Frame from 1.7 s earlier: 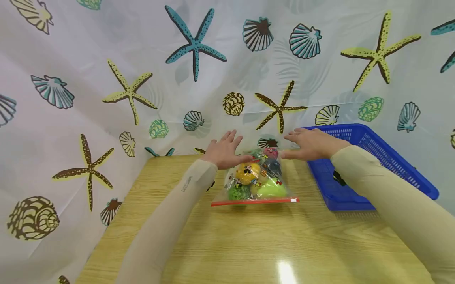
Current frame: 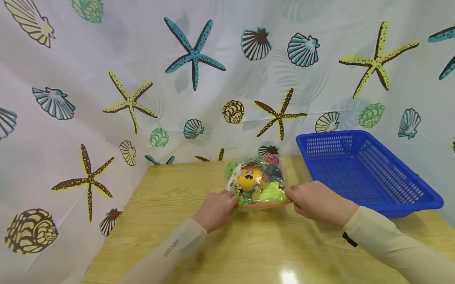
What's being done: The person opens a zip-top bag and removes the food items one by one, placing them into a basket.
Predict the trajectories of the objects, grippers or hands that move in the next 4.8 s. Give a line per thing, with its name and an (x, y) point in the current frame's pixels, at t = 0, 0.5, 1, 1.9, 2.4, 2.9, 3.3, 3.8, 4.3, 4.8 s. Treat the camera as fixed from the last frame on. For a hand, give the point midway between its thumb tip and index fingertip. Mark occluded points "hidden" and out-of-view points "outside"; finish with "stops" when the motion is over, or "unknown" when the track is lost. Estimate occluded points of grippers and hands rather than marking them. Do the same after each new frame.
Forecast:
light green pear: (271, 195) (276, 179) (272, 167) (266, 172) (269, 179) (264, 175) (263, 174) (264, 173) (268, 174) (269, 174)
small green cabbage: (232, 170) (238, 184) (232, 172) (229, 169) (227, 167) (231, 169) (234, 171) (232, 168) stops
white radish with green leaves: (233, 178) hidden hidden hidden (215, 179) (217, 180) (218, 180) (220, 181) (223, 180) (225, 182)
yellow potato: hidden (262, 188) (257, 182) (249, 188) (255, 195) (248, 191) (248, 191) (249, 189) stops
left hand: (235, 201) (233, 177) (227, 148) (262, 148) (285, 150) (257, 151) (236, 151) (218, 150) (211, 153) (223, 163)
right hand: (295, 198) (295, 177) (290, 151) (288, 152) (287, 154) (287, 154) (287, 153) (289, 151) (290, 149) (293, 150)

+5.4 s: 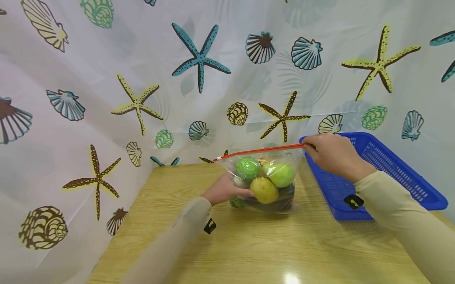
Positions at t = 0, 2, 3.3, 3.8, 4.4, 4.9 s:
clear zip-top bag with red seal: (262, 181) (272, 186) stops
light green pear: (279, 173) (288, 177) stops
small green cabbage: (247, 168) (258, 172) stops
white radish with green leaves: (240, 181) (252, 187) stops
yellow potato: (264, 190) (275, 194) stops
left hand: (252, 176) (263, 180) (261, 178) (263, 181) (264, 182) (264, 189)
right hand: (299, 147) (282, 152) (282, 154) (276, 163) (283, 167) (275, 169)

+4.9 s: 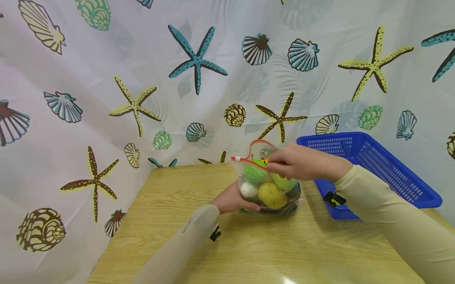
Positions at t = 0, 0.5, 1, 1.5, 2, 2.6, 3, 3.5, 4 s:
light green pear: (284, 181) (285, 183) (281, 178) (280, 177) (275, 172) (293, 137) (329, 150) (351, 178) (346, 184)
right hand: (270, 171) (275, 173) (268, 168) (268, 175) (267, 167) (297, 132) (328, 144) (344, 168) (332, 166)

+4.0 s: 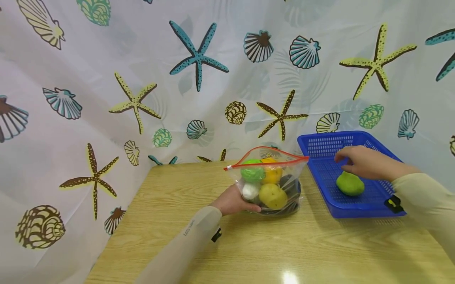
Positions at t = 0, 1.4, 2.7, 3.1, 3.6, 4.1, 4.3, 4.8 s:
small green cabbage: (252, 171) (252, 171) (264, 163) (263, 153) (283, 144) (327, 155) (335, 167) (345, 189)
right hand: (333, 164) (263, 162) (260, 164) (262, 153) (282, 145) (321, 153) (328, 165) (335, 183)

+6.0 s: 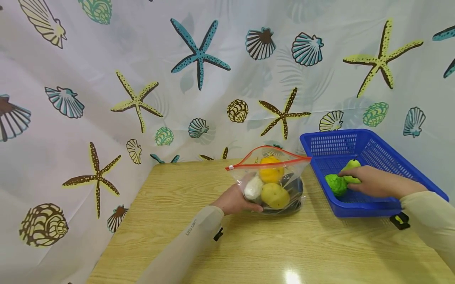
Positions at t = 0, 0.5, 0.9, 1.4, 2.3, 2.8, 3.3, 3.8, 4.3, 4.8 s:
white radish with green leaves: (253, 188) (253, 188) (253, 188) (253, 188) (253, 188) (249, 190) (253, 183) (261, 168) (265, 162) (287, 144)
right hand: (337, 179) (313, 160) (279, 154) (269, 170) (253, 187) (253, 187) (256, 183) (260, 170) (264, 157) (291, 136)

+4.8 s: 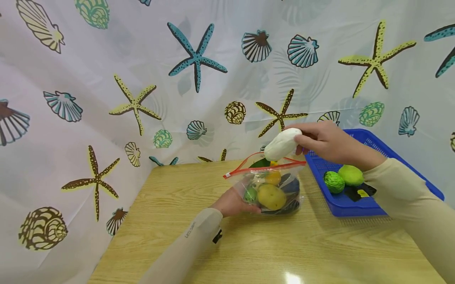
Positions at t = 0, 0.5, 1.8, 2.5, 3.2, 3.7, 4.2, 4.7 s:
white radish with green leaves: (282, 144) (339, 131) (376, 177) (378, 181) (380, 186) stops
yellow potato: (271, 197) (271, 197) (271, 197) (271, 197) (271, 197) (270, 198) (268, 197) (263, 170)
right hand: (287, 136) (350, 119) (370, 170) (291, 157) (263, 174) (266, 188) (262, 188) (260, 166)

